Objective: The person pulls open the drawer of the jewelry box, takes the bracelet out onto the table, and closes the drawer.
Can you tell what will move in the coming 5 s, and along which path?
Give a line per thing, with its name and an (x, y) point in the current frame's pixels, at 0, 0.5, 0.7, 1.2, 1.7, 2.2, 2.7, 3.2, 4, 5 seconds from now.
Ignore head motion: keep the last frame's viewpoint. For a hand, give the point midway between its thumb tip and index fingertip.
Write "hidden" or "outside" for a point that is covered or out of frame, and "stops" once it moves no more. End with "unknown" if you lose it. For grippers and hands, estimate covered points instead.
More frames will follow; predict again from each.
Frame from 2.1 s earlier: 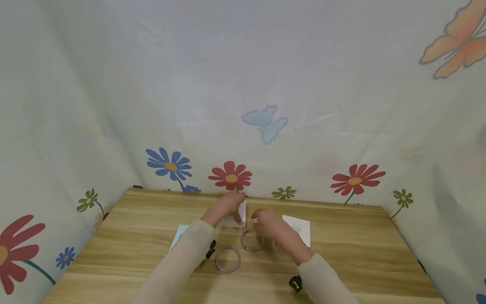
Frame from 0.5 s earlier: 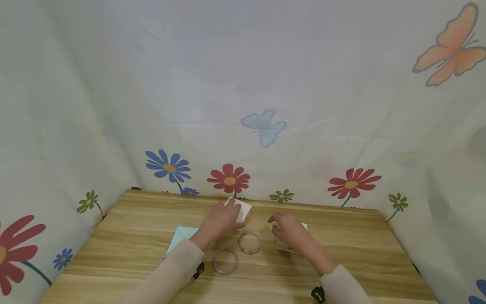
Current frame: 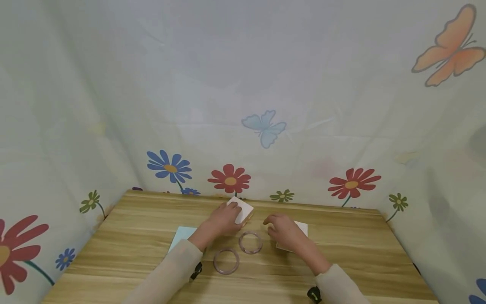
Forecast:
white square jewelry box: (239, 212) (241, 211) (244, 211) (245, 211) (247, 211) stops
left hand: (237, 216) (239, 217) (240, 216) (237, 214) (240, 215) (240, 217) (240, 219) (242, 219) (247, 217) (283, 226)
right hand: (261, 224) (260, 224) (259, 223) (263, 223) (262, 224) (265, 225) (266, 224) (267, 224) (276, 222) (295, 230)

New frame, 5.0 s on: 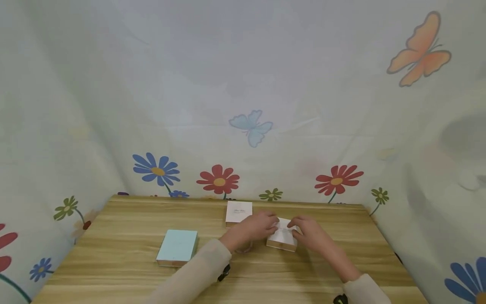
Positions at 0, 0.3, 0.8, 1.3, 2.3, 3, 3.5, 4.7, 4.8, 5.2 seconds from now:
white jewelry box with sliding drawer: (283, 234) (283, 234) (283, 234) (283, 233) (278, 227) (277, 226) stops
left hand: (272, 224) (278, 228) (281, 232) (281, 232) (276, 226) (273, 226) (272, 231) (276, 230) (273, 231) (270, 230)

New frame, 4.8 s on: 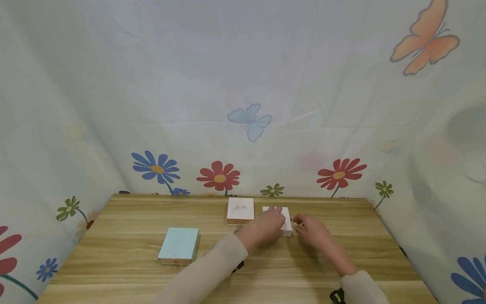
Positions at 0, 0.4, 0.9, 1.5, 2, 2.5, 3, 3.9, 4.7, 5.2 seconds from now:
right hand: (289, 223) (288, 220) (286, 218) (284, 218) (284, 217) (287, 218) (292, 219) (301, 219) (305, 218) (306, 219)

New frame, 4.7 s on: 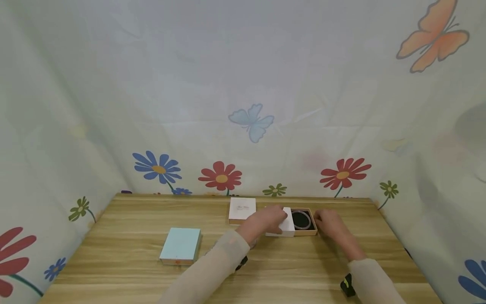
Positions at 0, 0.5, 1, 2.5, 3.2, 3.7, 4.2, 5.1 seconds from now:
right hand: (308, 219) (309, 219) (309, 219) (292, 216) (288, 218) stops

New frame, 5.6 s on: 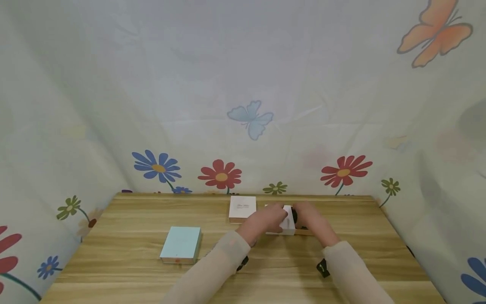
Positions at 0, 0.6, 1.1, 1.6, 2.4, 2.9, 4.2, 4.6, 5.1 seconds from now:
pale purple bangle bracelet: hidden hidden hidden (303, 217) (305, 216) (305, 219) (300, 230) (297, 237) (291, 243)

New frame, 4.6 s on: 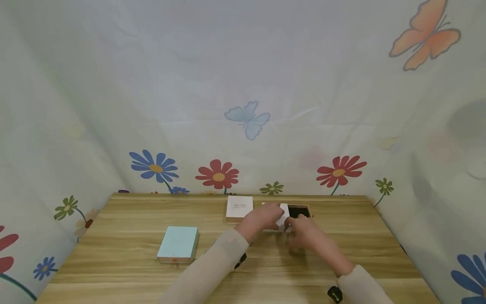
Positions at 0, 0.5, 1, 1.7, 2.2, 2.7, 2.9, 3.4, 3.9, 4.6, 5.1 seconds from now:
pale purple bangle bracelet: (293, 236) (287, 241) (284, 243) (284, 243) (285, 244) stops
right hand: (281, 235) (277, 243) (273, 244) (273, 245) (273, 246) (280, 232) (289, 224) (307, 216) stops

